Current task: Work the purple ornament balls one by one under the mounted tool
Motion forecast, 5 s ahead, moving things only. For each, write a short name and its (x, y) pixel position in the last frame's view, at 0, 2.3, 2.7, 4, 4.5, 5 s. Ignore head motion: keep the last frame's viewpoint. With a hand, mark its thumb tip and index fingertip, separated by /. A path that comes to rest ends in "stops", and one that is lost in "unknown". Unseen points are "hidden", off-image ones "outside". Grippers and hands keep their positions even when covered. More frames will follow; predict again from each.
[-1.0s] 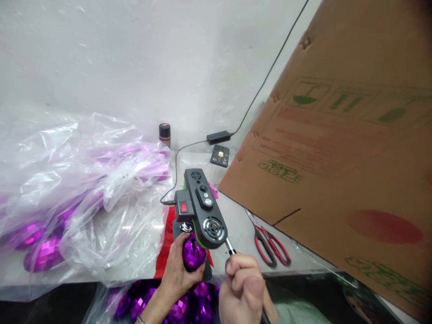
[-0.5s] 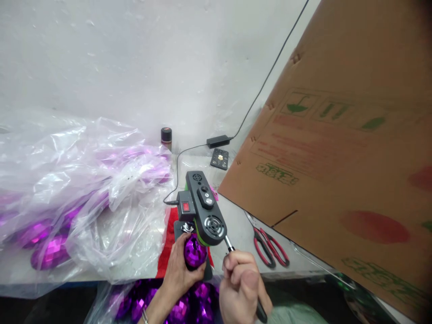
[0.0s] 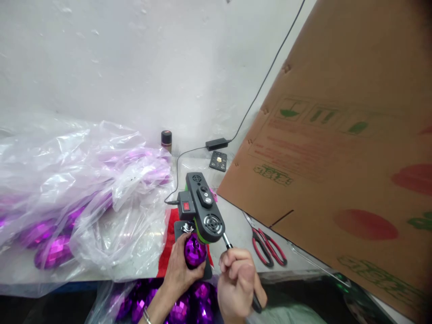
purple faceted ornament ball: hidden hidden (125, 209) (182, 245) (187, 249) (194, 252)

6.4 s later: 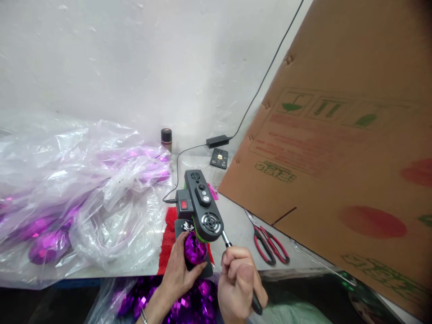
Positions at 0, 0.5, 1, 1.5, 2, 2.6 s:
purple faceted ornament ball: (196, 249) (195, 249) (197, 249) (180, 248) hidden hidden
left hand: (202, 259)/(187, 233) (201, 260)/(187, 233) (200, 261)/(187, 233) (186, 260)/(172, 232) unknown
right hand: (245, 261)/(225, 281) (245, 261)/(226, 280) (238, 267)/(221, 283) (249, 245)/(236, 274) (205, 270)/(207, 253) (199, 268)/(199, 249)

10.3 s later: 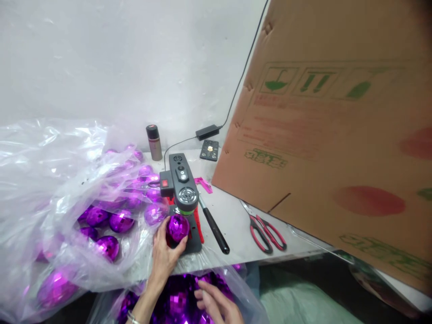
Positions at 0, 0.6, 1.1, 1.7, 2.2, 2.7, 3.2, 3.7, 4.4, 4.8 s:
purple faceted ornament ball: (178, 229) (184, 230) (184, 228) (187, 228) (188, 229) (187, 228) (187, 229) (188, 228) (190, 277) hidden
left hand: (181, 235)/(168, 219) (188, 239)/(180, 216) (191, 237)/(179, 213) (192, 238)/(183, 214) (192, 240)/(182, 215) (192, 239)/(183, 214) (192, 239)/(182, 214) (193, 239)/(183, 214) (189, 283)/(180, 255) (125, 214)/(122, 212)

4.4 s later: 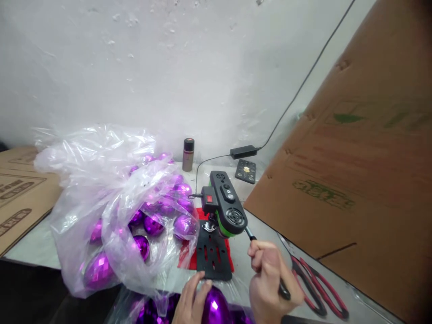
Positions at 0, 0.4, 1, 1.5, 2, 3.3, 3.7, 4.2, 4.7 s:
purple faceted ornament ball: (154, 224) (155, 224) (207, 268) (211, 245) (211, 248) (214, 249) stops
left hand: (212, 312)/(205, 276) (158, 216)/(153, 214) (204, 271)/(190, 243) (213, 252)/(203, 229) (215, 257)/(204, 231) (220, 260)/(207, 230) stops
right hand: (264, 247)/(254, 271) (260, 254)/(249, 275) (267, 238)/(258, 265) (264, 243)/(255, 268) (266, 244)/(257, 270) (269, 239)/(257, 266) (261, 259)/(248, 277) (265, 262)/(248, 279) (264, 261)/(248, 279)

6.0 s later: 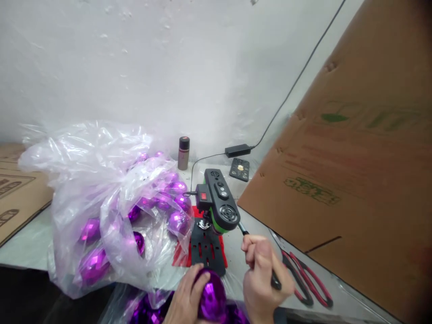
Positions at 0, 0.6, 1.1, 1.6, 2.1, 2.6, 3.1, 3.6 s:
purple faceted ornament ball: (136, 243) (137, 245) (164, 242) (165, 233) (193, 243) (209, 245) stops
left hand: (209, 304)/(204, 269) (137, 247)/(141, 227) (166, 248)/(162, 226) (161, 230)/(164, 224) (197, 246)/(180, 232) (211, 258)/(200, 231) (212, 261)/(202, 230) (212, 261)/(203, 231)
right hand: (258, 241)/(247, 264) (252, 248)/(243, 271) (251, 250)/(242, 271) (258, 233)/(250, 263) (258, 237)/(249, 264) (255, 240)/(247, 264) (255, 250)/(244, 271) (256, 253)/(241, 272)

